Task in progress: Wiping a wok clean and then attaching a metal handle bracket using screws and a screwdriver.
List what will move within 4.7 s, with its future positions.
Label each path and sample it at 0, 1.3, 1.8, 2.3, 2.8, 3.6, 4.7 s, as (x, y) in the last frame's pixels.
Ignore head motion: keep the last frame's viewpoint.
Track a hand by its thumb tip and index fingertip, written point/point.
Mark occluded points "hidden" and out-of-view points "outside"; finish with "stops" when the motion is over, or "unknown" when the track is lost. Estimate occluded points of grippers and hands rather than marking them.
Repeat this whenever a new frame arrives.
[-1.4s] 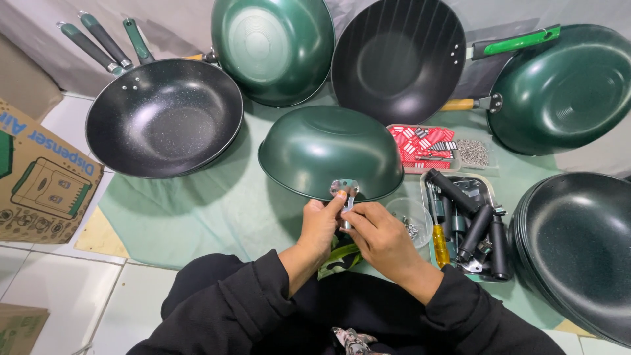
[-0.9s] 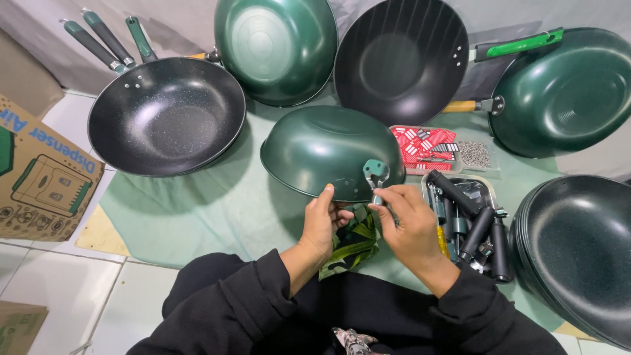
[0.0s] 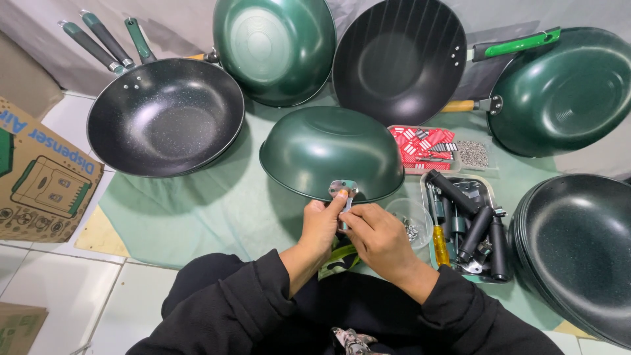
metal handle bracket: (346, 197) (354, 191) (347, 198) (348, 195) (366, 183) (348, 198) (348, 195)
right hand: (342, 223)/(342, 214) (354, 215)/(353, 207) (342, 224)/(344, 217) (345, 220)/(347, 212) (363, 205)/(365, 197) (343, 223)/(344, 215) (346, 218)/(347, 213)

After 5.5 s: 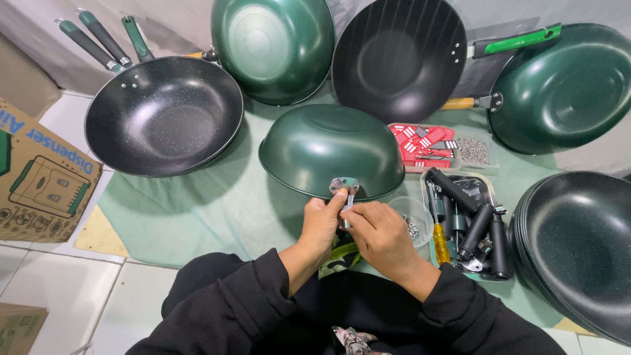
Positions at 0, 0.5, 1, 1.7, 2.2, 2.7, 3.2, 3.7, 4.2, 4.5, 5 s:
metal handle bracket: (347, 195) (370, 180) (348, 196) (348, 196) (358, 187) (349, 195) (348, 197) (348, 197) (364, 184) (351, 194) (348, 197)
left hand: (343, 193)/(343, 198) (326, 180)/(340, 194) (342, 194)/(341, 194) (343, 193)/(344, 194) (334, 188)/(338, 196) (346, 194)/(343, 194) stops
right hand: (345, 219)/(344, 212) (366, 203)/(368, 193) (344, 220)/(346, 214) (345, 220)/(345, 213) (355, 210)/(356, 202) (347, 219)/(347, 213) (344, 222)/(345, 216) (344, 222)/(343, 214) (360, 207)/(362, 198) (348, 218)/(348, 210) (344, 220)/(345, 215)

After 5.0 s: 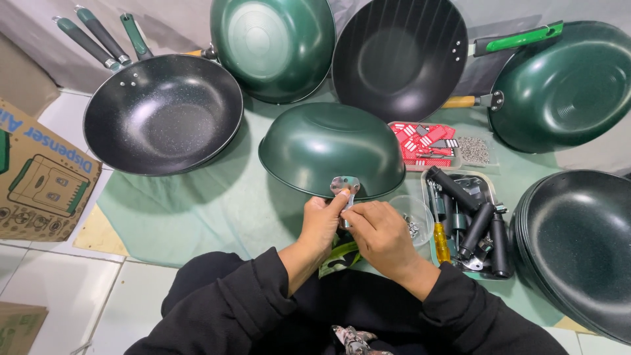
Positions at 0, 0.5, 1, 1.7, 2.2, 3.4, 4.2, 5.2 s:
right hand: (343, 218)/(345, 213) (345, 219)/(346, 212) (344, 221)/(345, 213) (343, 222)/(344, 214) (345, 221)/(345, 214) (346, 223)/(345, 213) (471, 158)/(470, 155) (443, 196)/(440, 194)

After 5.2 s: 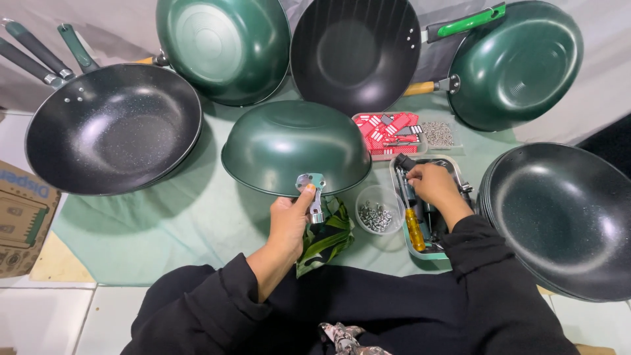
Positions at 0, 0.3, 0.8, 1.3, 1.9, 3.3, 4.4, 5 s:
right hand: (412, 182)/(409, 180) (410, 186)/(408, 183) (409, 187)/(409, 185) (392, 186)/(391, 185) (373, 200)/(377, 206) (317, 223)/(327, 223) (319, 181)/(320, 175) (322, 187)/(319, 180)

